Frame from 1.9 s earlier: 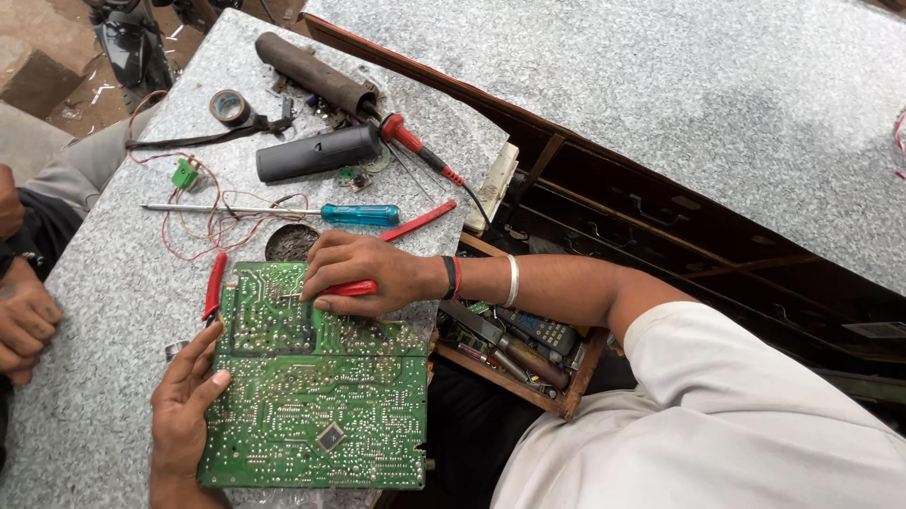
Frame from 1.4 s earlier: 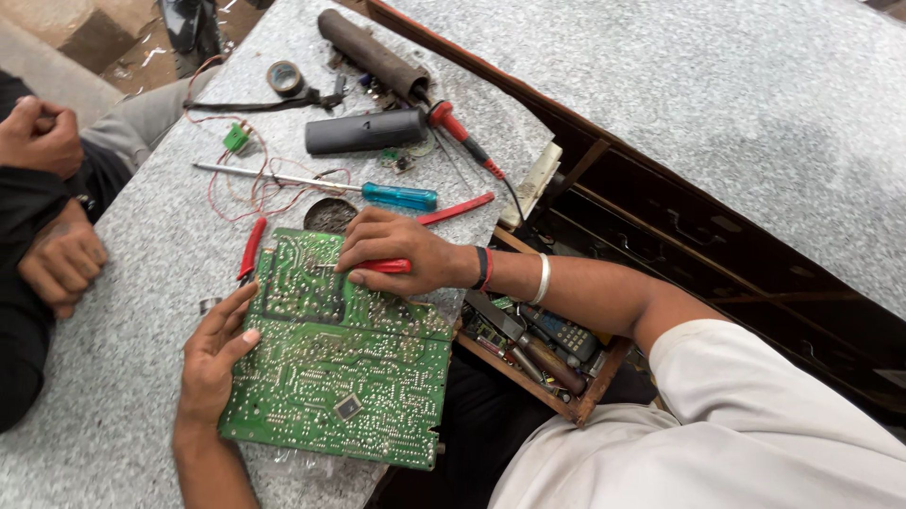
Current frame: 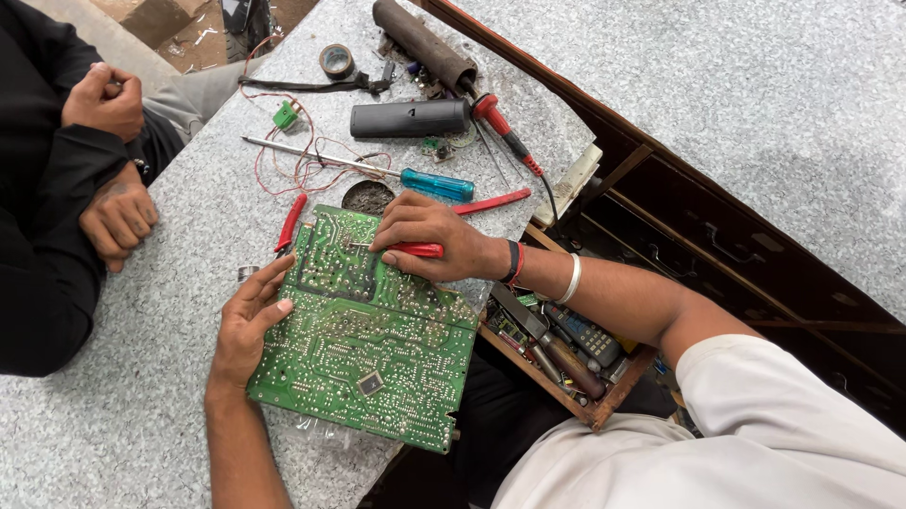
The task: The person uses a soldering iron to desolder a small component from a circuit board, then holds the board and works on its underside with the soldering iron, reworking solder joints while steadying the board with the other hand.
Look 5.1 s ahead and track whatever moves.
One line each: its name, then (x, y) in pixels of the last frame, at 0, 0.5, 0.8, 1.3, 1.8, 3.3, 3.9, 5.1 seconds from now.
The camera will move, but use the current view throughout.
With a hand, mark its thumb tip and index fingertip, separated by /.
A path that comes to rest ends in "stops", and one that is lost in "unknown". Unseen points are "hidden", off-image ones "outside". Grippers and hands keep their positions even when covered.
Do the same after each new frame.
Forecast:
green circuit board: (365, 329) (367, 327) (368, 323) (373, 315) (376, 313) (378, 314) (381, 317) (390, 307)
small red-handled screwdriver: (408, 249) (410, 246) (412, 242) (414, 235) (414, 234) (417, 230) (420, 230) (416, 224)
left hand: (289, 306)/(291, 258) (292, 303)/(293, 257) (295, 300)/(297, 254) (299, 291)/(299, 245) (299, 291)/(300, 245) (305, 289)/(303, 242) (308, 288)/(312, 252) (300, 254)/(303, 280)
right hand: (385, 262)/(376, 252) (387, 258)/(378, 248) (390, 254)/(380, 245) (390, 247)/(381, 236) (390, 245)/(381, 235) (394, 242)/(382, 231) (398, 241)/(386, 230) (394, 234)/(383, 223)

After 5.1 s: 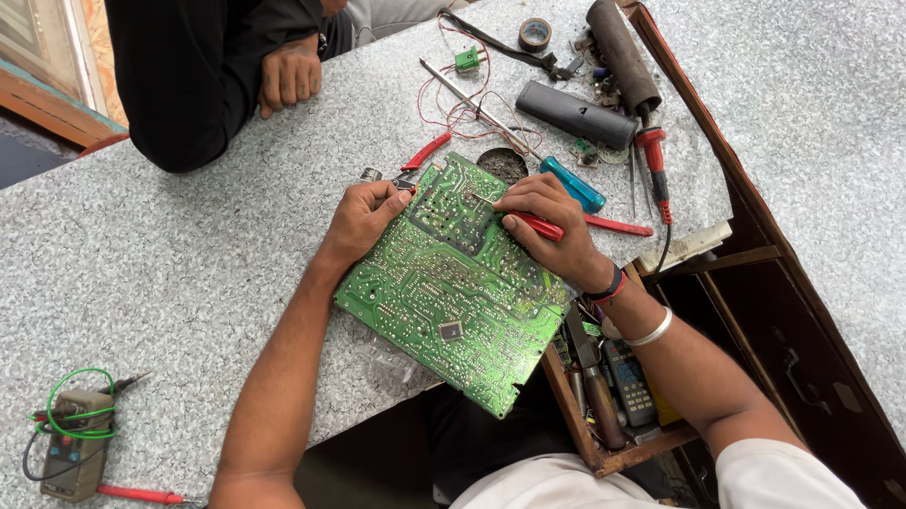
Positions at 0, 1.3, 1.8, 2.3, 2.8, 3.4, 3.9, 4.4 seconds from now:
small red-handled screwdriver: (529, 222) (510, 222) (513, 220) stops
left hand: (407, 195)/(396, 219) (397, 204)/(372, 226) (401, 207)/(375, 230) (404, 204)/(377, 225) (403, 204)/(377, 227) (407, 204)/(381, 228) (407, 203)/(389, 226) (405, 205)/(390, 230)
right hand: (505, 220)/(500, 206) (484, 223)/(480, 210) (488, 220)/(484, 206) stops

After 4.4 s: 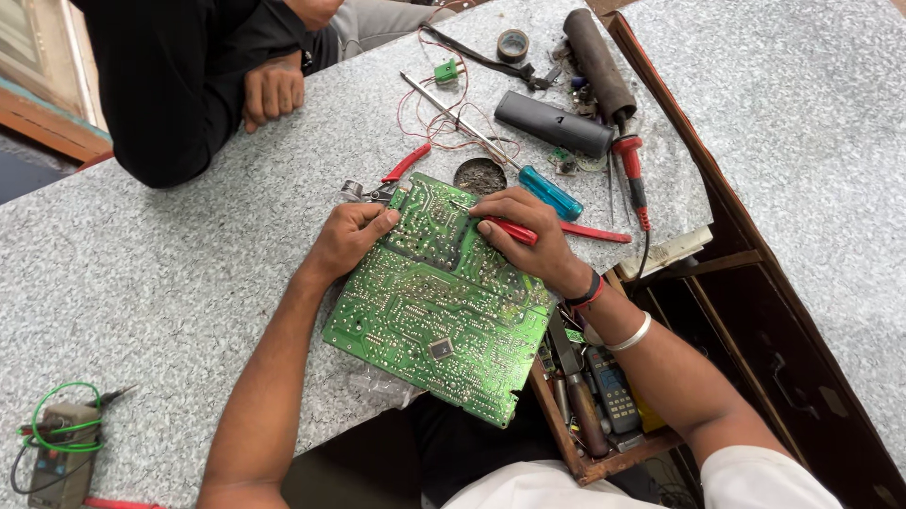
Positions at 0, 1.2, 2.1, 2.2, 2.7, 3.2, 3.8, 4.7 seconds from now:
left hand: (395, 215)/(381, 240) (384, 210)/(389, 224) stops

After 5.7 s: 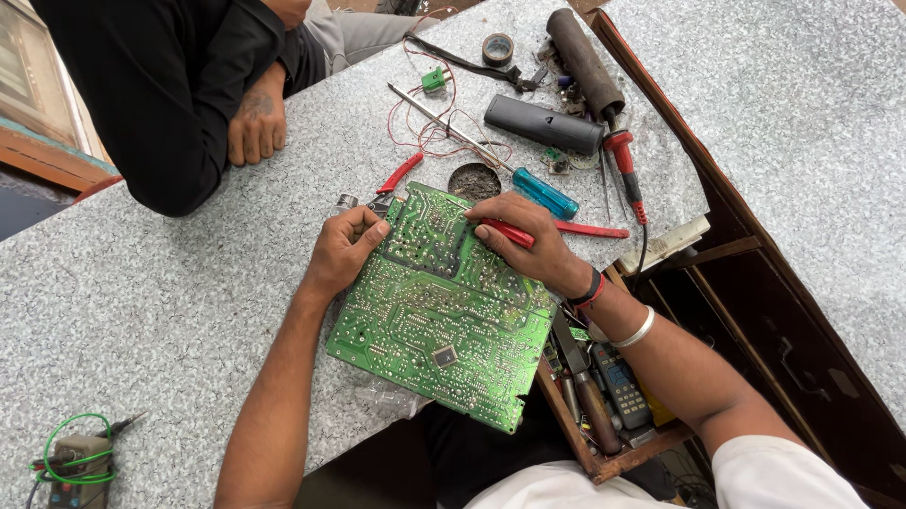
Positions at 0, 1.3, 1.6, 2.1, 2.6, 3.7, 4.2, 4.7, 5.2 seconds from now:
green circuit board: (443, 303) (455, 295) (464, 285) (458, 285) (448, 289) (450, 294) (448, 291) (448, 283) (452, 283)
small red-handled screwdriver: (501, 229) (598, 151) (503, 224) (472, 256) (466, 266) (510, 241) (467, 279) (471, 271) (484, 260)
left hand: (385, 226)/(384, 235) (397, 215)/(395, 225) (407, 206)/(401, 217) (405, 206)/(406, 215) (396, 210)/(408, 216) (405, 253)/(424, 213) (406, 249)/(422, 214) (405, 241)/(420, 207) (403, 249)/(419, 209)
right hand: (478, 232)/(472, 214) (594, 172)/(577, 97) (487, 228)/(459, 195) (452, 267)/(436, 238) (445, 279)/(430, 250) (483, 258)/(469, 203) (448, 289)/(428, 262) (449, 281)/(436, 262) (463, 267)/(453, 261)

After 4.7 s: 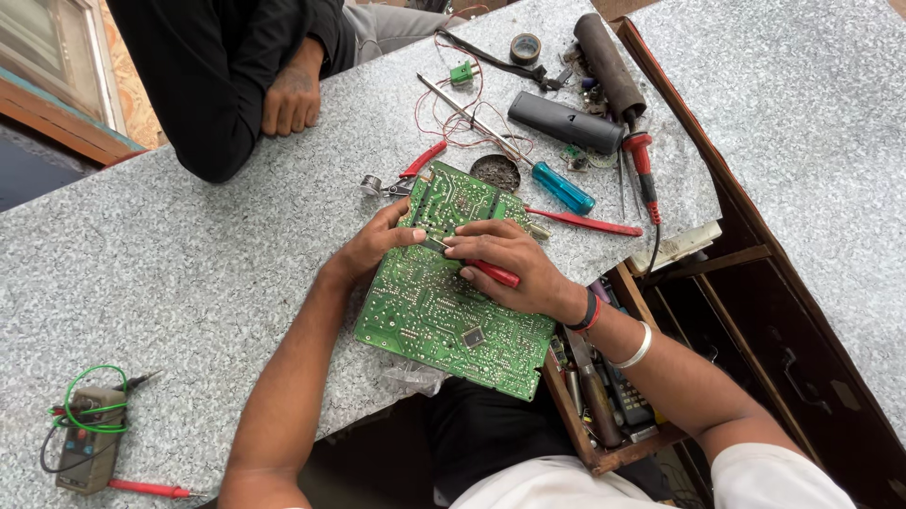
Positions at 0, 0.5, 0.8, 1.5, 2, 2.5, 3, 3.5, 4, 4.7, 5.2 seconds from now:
small red-handled screwdriver: (484, 267) (499, 257) (509, 249) (508, 244) (500, 248) (492, 249) (492, 251) (487, 258) (491, 259) (498, 246) (503, 244)
left hand: (420, 235)/(436, 204) (418, 243)/(435, 206) (421, 256)/(437, 218) (410, 237)/(436, 209) (408, 239)/(429, 209) (403, 242)/(425, 218) (405, 239)/(424, 216) (398, 244)/(419, 220) (403, 246)/(423, 219) (417, 234)/(434, 204) (416, 238)/(433, 209)
right hand: (462, 276)/(451, 256) (477, 263)/(468, 256) (484, 256)/(475, 252) (484, 252)/(471, 243) (473, 254)/(461, 235) (469, 257)/(461, 220) (467, 259)/(461, 225) (464, 264)/(458, 235) (468, 265)/(461, 236) (473, 250)/(463, 231) (477, 248)/(468, 231)

